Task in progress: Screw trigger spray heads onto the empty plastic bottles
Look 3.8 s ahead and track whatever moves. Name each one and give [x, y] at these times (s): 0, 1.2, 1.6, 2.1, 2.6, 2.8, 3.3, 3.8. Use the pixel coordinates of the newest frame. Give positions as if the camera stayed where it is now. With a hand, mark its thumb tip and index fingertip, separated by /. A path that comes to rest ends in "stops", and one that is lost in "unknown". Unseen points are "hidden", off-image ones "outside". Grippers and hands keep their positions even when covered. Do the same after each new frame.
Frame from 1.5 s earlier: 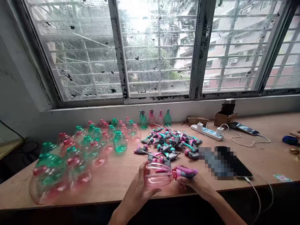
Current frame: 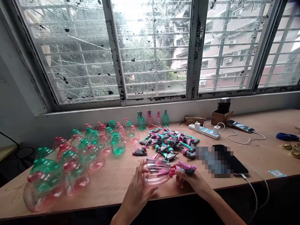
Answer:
left hand: [154, 184]/[143, 159] [155, 191]/[146, 160] stops
right hand: [176, 170]/[172, 169] [178, 172]/[176, 175] [177, 173]/[175, 175] [177, 173]/[177, 176] [176, 174]/[176, 177] [177, 173]/[175, 174] stops

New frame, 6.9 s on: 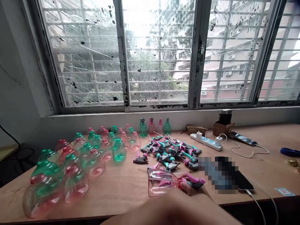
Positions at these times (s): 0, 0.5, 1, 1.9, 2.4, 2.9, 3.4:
translucent pink plastic bottle: hidden [162, 184] [162, 182] [163, 178] [158, 178] stops
pink and grey trigger spray head: hidden [194, 182] [194, 180] [193, 176] [188, 176] stops

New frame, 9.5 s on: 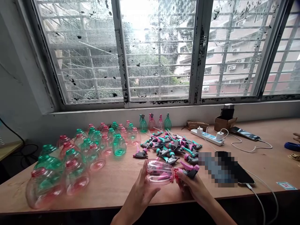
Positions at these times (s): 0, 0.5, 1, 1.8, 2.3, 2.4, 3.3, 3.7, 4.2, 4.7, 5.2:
right hand: [178, 171]/[176, 172] [178, 172]/[177, 171] [178, 172]/[176, 173] [177, 175]/[175, 173] [178, 173]/[176, 168] [178, 173]/[177, 169] [177, 174]/[176, 177] [176, 175]/[176, 180] [178, 175]/[175, 174] [177, 175]/[174, 173] [176, 176]/[175, 183]

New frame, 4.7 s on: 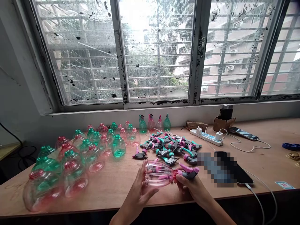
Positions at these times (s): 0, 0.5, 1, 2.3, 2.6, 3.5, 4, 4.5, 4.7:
left hand: [156, 186]/[146, 160] [157, 188]/[145, 160] [159, 190]/[144, 160] [158, 190]/[146, 160] [158, 191]/[143, 160] [159, 194]/[147, 160] [155, 185]/[145, 159] [154, 186]/[146, 161] [157, 187]/[146, 160]
right hand: [176, 175]/[174, 174] [175, 176]/[175, 184] [177, 175]/[175, 173] [176, 177]/[173, 174] [176, 177]/[173, 178] [177, 176]/[174, 178] [178, 175]/[174, 171] [178, 174]/[174, 171] [176, 176]/[175, 179]

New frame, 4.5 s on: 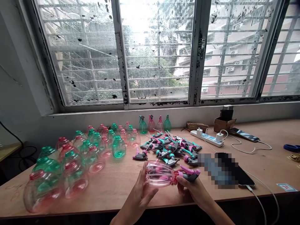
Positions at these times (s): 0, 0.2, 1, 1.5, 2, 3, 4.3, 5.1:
translucent pink plastic bottle: [159, 174] [158, 176] [158, 175] [157, 175] [157, 176] [159, 176] [163, 180] [164, 178]
left hand: [155, 187]/[147, 162] [157, 189]/[146, 161] [158, 186]/[150, 162] [158, 185]/[151, 164] [155, 184]/[146, 161] [155, 189]/[145, 161] [159, 197]/[147, 162] [158, 195]/[146, 163]
right hand: [178, 176]/[175, 172] [176, 177]/[175, 180] [176, 176]/[172, 175] [175, 176]/[172, 177] [173, 180]/[173, 181] [178, 177]/[175, 174] [180, 172]/[181, 177] [182, 171]/[182, 176]

